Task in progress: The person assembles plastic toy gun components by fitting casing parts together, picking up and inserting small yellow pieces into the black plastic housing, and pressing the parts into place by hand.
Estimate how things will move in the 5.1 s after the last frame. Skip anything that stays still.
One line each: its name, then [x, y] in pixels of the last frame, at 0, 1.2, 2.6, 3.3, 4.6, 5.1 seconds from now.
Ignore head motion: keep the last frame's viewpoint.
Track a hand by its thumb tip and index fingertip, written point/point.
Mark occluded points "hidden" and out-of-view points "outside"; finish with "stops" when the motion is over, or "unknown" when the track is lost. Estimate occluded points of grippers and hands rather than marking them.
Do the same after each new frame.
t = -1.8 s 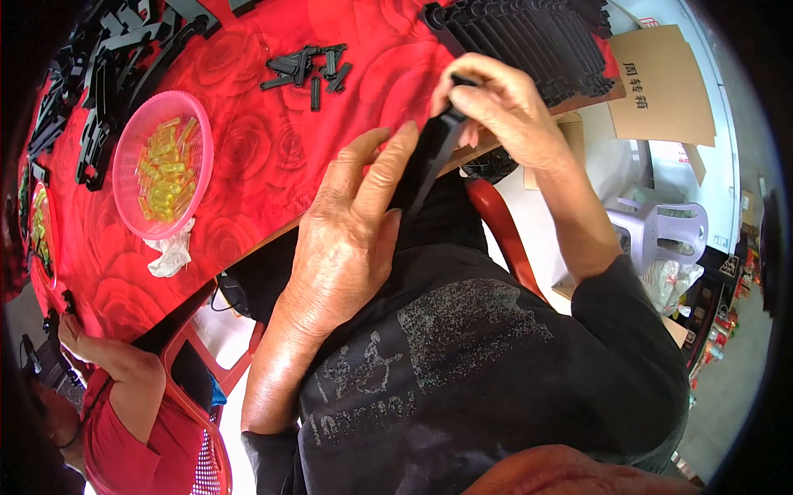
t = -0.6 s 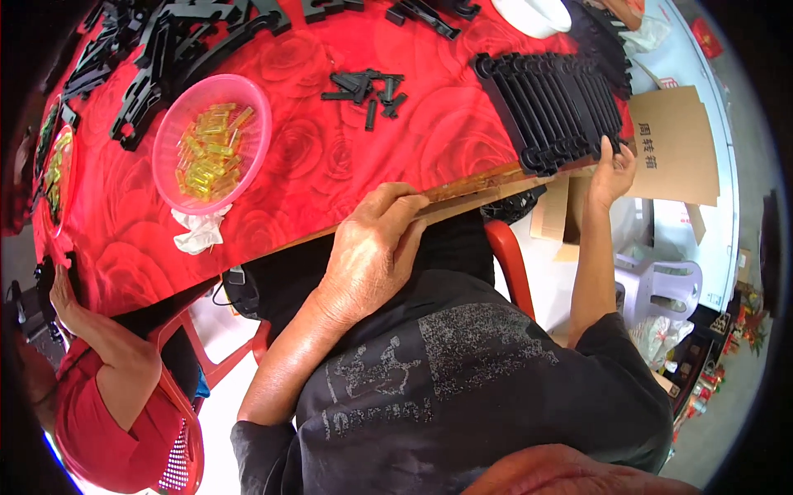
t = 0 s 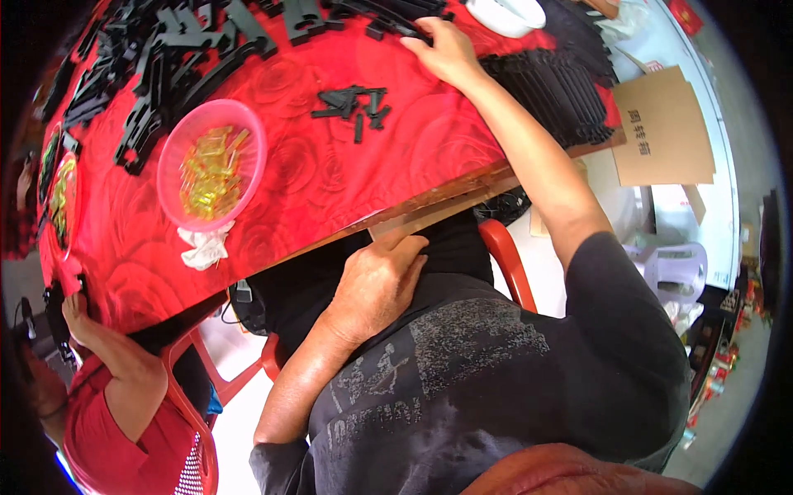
long black plastic housing: [396, 21] [418, 99] [402, 100] [371, 154] [368, 164] [395, 118]
small black plastic clip: hidden hidden hidden hidden [407, 174] [340, 178]
left hand: [419, 263]/[422, 246] [421, 263]/[422, 247] [416, 252]/[418, 230] [424, 210]/[428, 173] [397, 185]/[397, 184] [329, 169]/[348, 171]
right hand: [405, 39]/[420, 21] [566, 110]/[580, 109] [429, 134]/[438, 109] [423, 178]/[414, 118] [426, 183]/[402, 144] [430, 158]/[430, 119]

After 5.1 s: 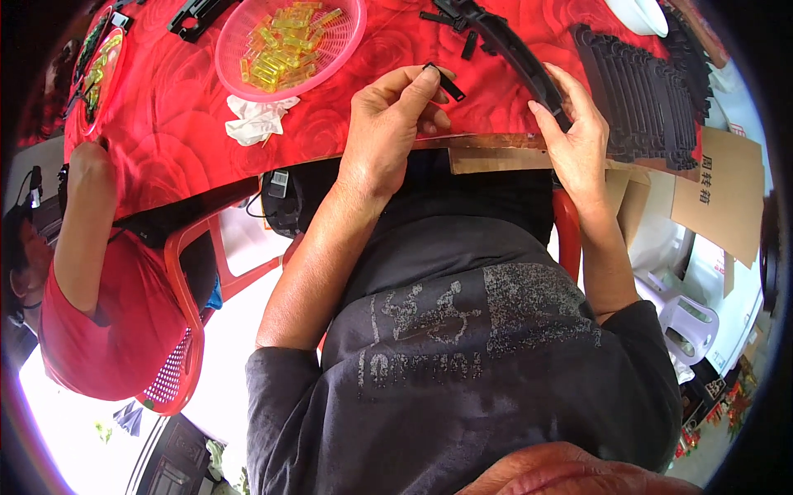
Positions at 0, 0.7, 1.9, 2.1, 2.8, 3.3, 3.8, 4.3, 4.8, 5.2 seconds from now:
long black plastic housing: [511, 49] [529, 34] [539, 54] [521, 58] [470, 66] [483, 85] [493, 81] [505, 88] [509, 108] [517, 117]
small black plastic clip: [445, 83] [482, 92] [448, 90] [441, 80] hidden hidden [416, 85] stops
small yellow translucent vial: hidden hidden hidden hidden hidden hidden hidden outside [501, 97] [510, 118]
left hand: [431, 72]/[449, 82] [479, 95]/[488, 102] [452, 97]/[445, 102] [428, 90]/[425, 88] [477, 91]/[457, 79] [475, 95]/[467, 83] [317, 16]/[309, 15] [328, 12]/[312, 12] [487, 81]/[497, 74] [505, 123]/[520, 84]
right hand: [531, 103]/[545, 65] [494, 109]/[501, 86] [550, 69]/[531, 70] [524, 85]/[521, 78] [478, 121]/[489, 92] [500, 92]/[476, 81] [509, 92]/[481, 73] [524, 97]/[491, 80] [528, 102]/[492, 94] [529, 108]/[496, 98]

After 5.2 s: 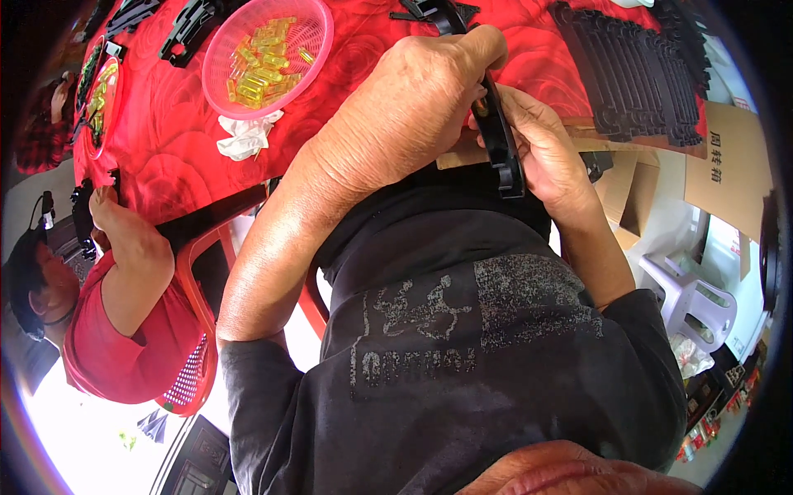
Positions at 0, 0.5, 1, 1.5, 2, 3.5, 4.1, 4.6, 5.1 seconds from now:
long black plastic housing: [488, 105] [498, 97] [498, 91] [498, 94] [500, 85] [512, 119] [517, 123] [514, 115] [517, 116]
small yellow translucent vial: [480, 106] hidden hidden hidden [494, 82] [506, 117] [511, 125] [507, 113] [512, 117]
left hand: [477, 113]/[483, 71] [485, 101]/[482, 65] [487, 106]/[483, 64] [486, 116]/[482, 68] [495, 116]/[471, 69] [508, 131]/[497, 130] [510, 146]/[502, 119] [508, 125]/[500, 112] [510, 138]/[501, 124]
right hand: [507, 94]/[474, 88] [515, 92]/[485, 84] [512, 89]/[486, 79] [512, 89]/[487, 81] [523, 87]/[494, 76] [529, 118]/[509, 100] [531, 114]/[510, 99] stops

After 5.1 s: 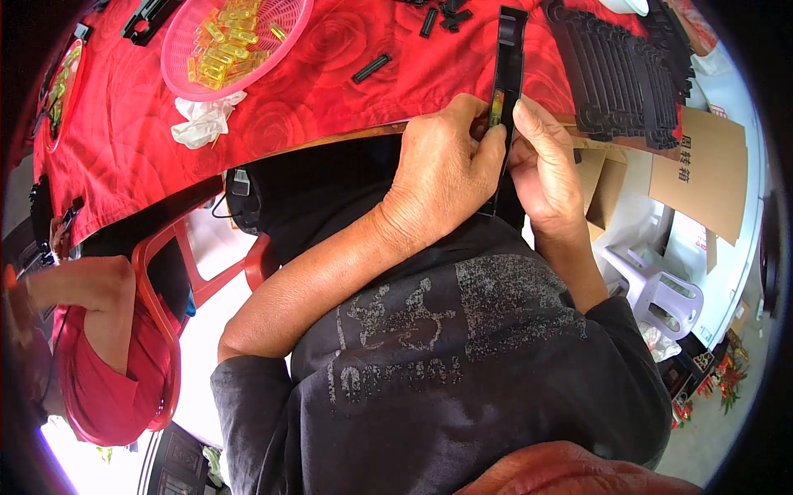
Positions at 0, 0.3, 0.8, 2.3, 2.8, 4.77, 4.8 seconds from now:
left hand: [494, 132]/[484, 116] [493, 131]/[480, 126] [498, 133]/[481, 124] [494, 139]/[504, 80] [487, 137]/[497, 94] [500, 130]/[483, 141] [500, 128]/[485, 141]
right hand: [516, 104]/[496, 88] [512, 105]/[495, 90] [516, 109]/[497, 86] [523, 109]/[505, 84] [516, 111]/[502, 87] [535, 93]/[518, 88] [536, 93]/[519, 88]

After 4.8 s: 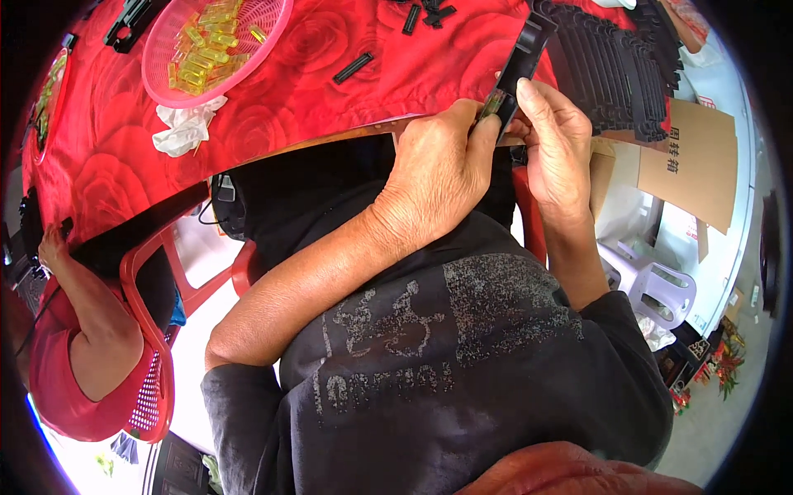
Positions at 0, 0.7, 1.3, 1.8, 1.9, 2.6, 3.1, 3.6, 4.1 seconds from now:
small yellow translucent vial: [492, 105] [494, 109] [493, 111] [491, 104] [489, 102] [489, 99] [489, 98] [497, 94] [502, 91]
left hand: [485, 125]/[470, 138] [482, 120]/[470, 138] [478, 128]/[471, 136] [481, 118]/[468, 126] [482, 113]/[466, 123] [480, 105]/[463, 114] [470, 115]/[461, 131] [478, 126]/[464, 98] [472, 156]/[489, 113]
right hand: [522, 88]/[504, 83] [532, 94]/[514, 100] [531, 91]/[514, 98] [528, 92]/[511, 102] [524, 91]/[508, 105] [524, 94]/[501, 91] [530, 88]/[499, 82] [538, 76]/[511, 78] [544, 75]/[514, 72]

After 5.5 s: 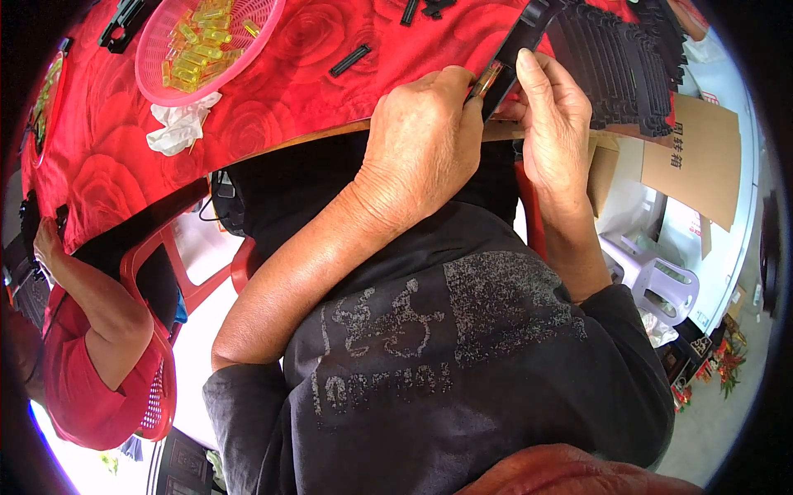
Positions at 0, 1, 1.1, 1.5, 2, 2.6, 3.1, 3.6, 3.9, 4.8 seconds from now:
long black plastic housing: [494, 82] [473, 75] [480, 74] [498, 86] [501, 133] [505, 140] [501, 140] [489, 136] [487, 134] [494, 95]
small yellow translucent vial: [488, 79] [468, 75] [475, 73] [495, 88] hidden hidden hidden [486, 138] [485, 137] [495, 101]
left hand: [470, 102]/[464, 86] [465, 105]/[445, 104] [470, 109]/[449, 95] [460, 72]/[453, 17] [474, 123]/[453, 105] [495, 142]/[475, 131] [485, 144]/[488, 111] [461, 133]/[459, 114] [452, 126]/[453, 111] [460, 136]/[487, 103]
right hand: [522, 56]/[507, 68] [484, 89]/[466, 89] [494, 82]/[472, 84] [522, 88]/[491, 93] [524, 94]/[484, 127] [519, 153]/[493, 101] [512, 159]/[498, 103] [510, 160]/[495, 111] [510, 160]/[494, 111] [520, 127]/[505, 84]

